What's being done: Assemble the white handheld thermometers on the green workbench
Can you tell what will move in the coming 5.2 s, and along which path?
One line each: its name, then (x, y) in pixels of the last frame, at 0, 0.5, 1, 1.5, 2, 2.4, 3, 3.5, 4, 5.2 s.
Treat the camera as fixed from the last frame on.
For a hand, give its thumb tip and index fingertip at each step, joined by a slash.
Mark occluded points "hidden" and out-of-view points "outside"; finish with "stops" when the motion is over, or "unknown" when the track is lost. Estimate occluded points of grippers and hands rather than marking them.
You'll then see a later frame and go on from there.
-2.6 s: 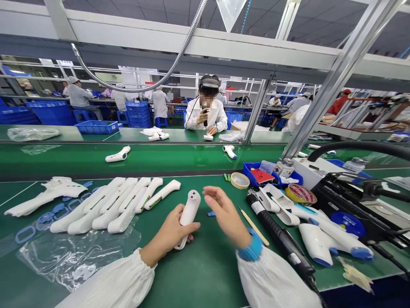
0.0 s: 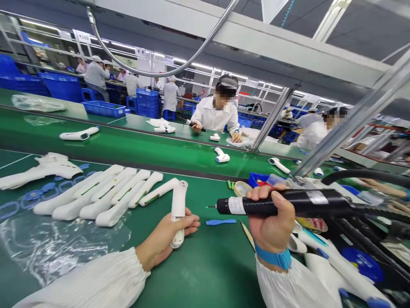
white handheld thermometer: (179, 213) (176, 213) (178, 214) (183, 220) (185, 220) (185, 221) (181, 218) (183, 217) (184, 218) (178, 214)
black electric screwdriver: (285, 204) (271, 218) (271, 219) (264, 226) (253, 224) (252, 226) (286, 222) (283, 182) (285, 183) (265, 211)
left hand: (195, 215)/(192, 213) (195, 215)/(189, 214) (196, 217)/(191, 214) (184, 202)/(194, 217) (188, 205)/(192, 225) (189, 205)/(192, 227) (188, 203)/(192, 217) (198, 217)/(194, 221) (198, 218)/(194, 221) (195, 214)/(192, 216)
right hand: (275, 193)/(278, 189) (261, 210)/(262, 202) (259, 210)/(261, 202) (249, 217)/(255, 208) (240, 216)/(246, 207) (236, 221)/(244, 215) (261, 211)/(267, 203) (268, 172)/(276, 173) (274, 171)/(283, 171) (262, 201)/(262, 197)

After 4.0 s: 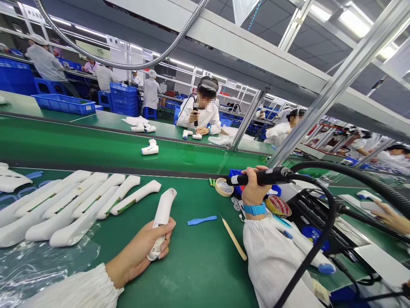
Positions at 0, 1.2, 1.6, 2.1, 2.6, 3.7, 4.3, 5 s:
white handheld thermometer: (162, 223) (156, 220) (155, 218) (157, 218) (153, 215) (154, 216) (156, 220) (157, 214)
black electric screwdriver: (258, 178) (235, 208) (234, 210) (235, 219) (222, 228) (238, 250) (259, 258) hidden
left hand: (177, 221)/(174, 225) (174, 217)/(172, 219) (172, 218)/(168, 215) (172, 211)/(173, 217) (171, 209)/(162, 223) (170, 210)/(162, 225) (156, 204)/(167, 216) (161, 203)/(166, 207)
right hand: (248, 167)/(256, 167) (236, 198)/(236, 193) (234, 200)/(234, 195) (228, 212)/(231, 203) (213, 223)/(216, 211) (223, 244)/(226, 226) (272, 258)/(252, 255) (203, 181)/(204, 176)

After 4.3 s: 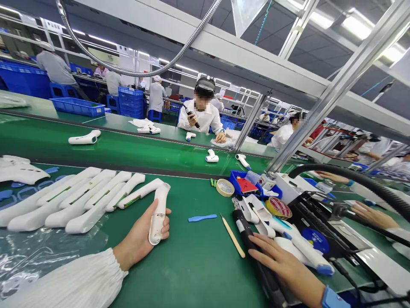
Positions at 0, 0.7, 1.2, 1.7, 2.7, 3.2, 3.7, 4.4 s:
white handheld thermometer: (159, 213) (161, 207) (160, 211) (159, 209) (154, 204) (156, 202) (160, 206) (162, 205)
black electric screwdriver: (256, 253) hidden hidden hidden (248, 238) stops
green batteries: (213, 182) hidden hidden hidden (150, 223) (154, 216) (153, 225) hidden
left hand: (160, 198)/(170, 210) (164, 197)/(169, 202) (162, 197)/(168, 203) (162, 196)/(165, 200) (151, 190)/(168, 192) (153, 190)/(167, 192) (157, 193)/(171, 194) (175, 213)/(174, 196)
right hand: (269, 255)/(249, 251) (204, 180)/(206, 176) (212, 165)/(213, 164) (204, 175)/(205, 174) (153, 229)/(148, 229) (154, 221)/(162, 217) (161, 216)/(158, 224) (162, 226)/(165, 218)

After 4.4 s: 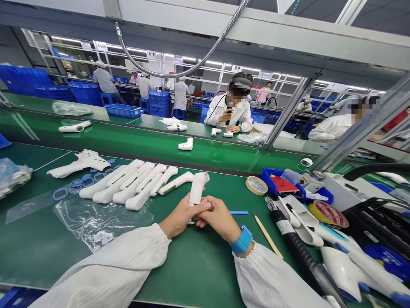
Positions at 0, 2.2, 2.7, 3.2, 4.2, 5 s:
white handheld thermometer: (196, 195) hidden outside hidden hidden hidden
white handheld thermometer: (176, 182) (176, 182) (176, 182) (176, 182) (194, 218) (192, 219)

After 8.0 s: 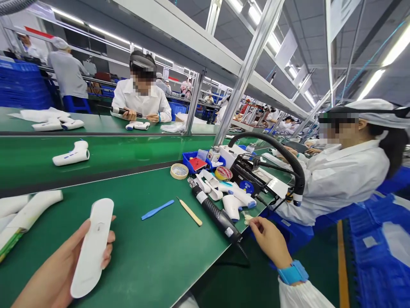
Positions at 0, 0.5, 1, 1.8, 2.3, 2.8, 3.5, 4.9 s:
white handheld thermometer: (93, 247) (92, 248) (91, 248) (91, 246) (88, 248) (51, 234) stops
white wiping cloth: hidden hidden hidden hidden (238, 170) (120, 233) (110, 240) (114, 260)
left hand: (101, 227)/(110, 221) (99, 227)/(110, 218) (100, 225)/(111, 216) (100, 220)/(110, 214) (107, 224)/(109, 229) (119, 228)/(118, 209) (99, 209)/(111, 197) (123, 240)/(116, 252)
right hand: (249, 221)/(251, 227) (252, 217)/(252, 221) (253, 215)/(257, 212) (243, 184)/(243, 184) (244, 167)/(242, 170) (127, 206)/(134, 206) (138, 210)/(133, 209) (183, 209)/(185, 213)

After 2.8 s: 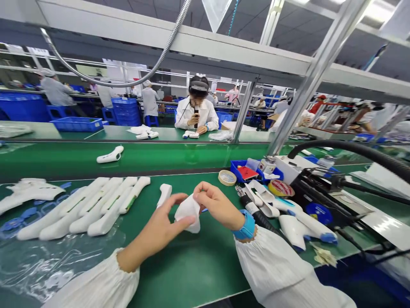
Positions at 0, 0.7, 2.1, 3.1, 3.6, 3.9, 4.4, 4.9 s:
white handheld thermometer: (163, 198) (163, 198) (163, 198) (163, 198) (163, 198) (163, 198) (159, 207) (166, 211)
white wiping cloth: (188, 213) (180, 217) (184, 231) (179, 243) (190, 239) (189, 238) (191, 232) (198, 208)
left hand: (187, 209)/(185, 196) (175, 193)/(179, 187) (191, 219)/(185, 226) (185, 225)/(185, 220) (182, 229)/(183, 226) (184, 231)/(186, 235) (151, 220)/(170, 206) (174, 203)/(177, 196)
right hand: (194, 194)/(198, 196) (199, 200)/(194, 199) (231, 213)/(233, 218) (193, 237)/(190, 235) (189, 233)/(188, 246) (187, 235)/(182, 235) (187, 227)/(186, 240) (200, 199)/(200, 217)

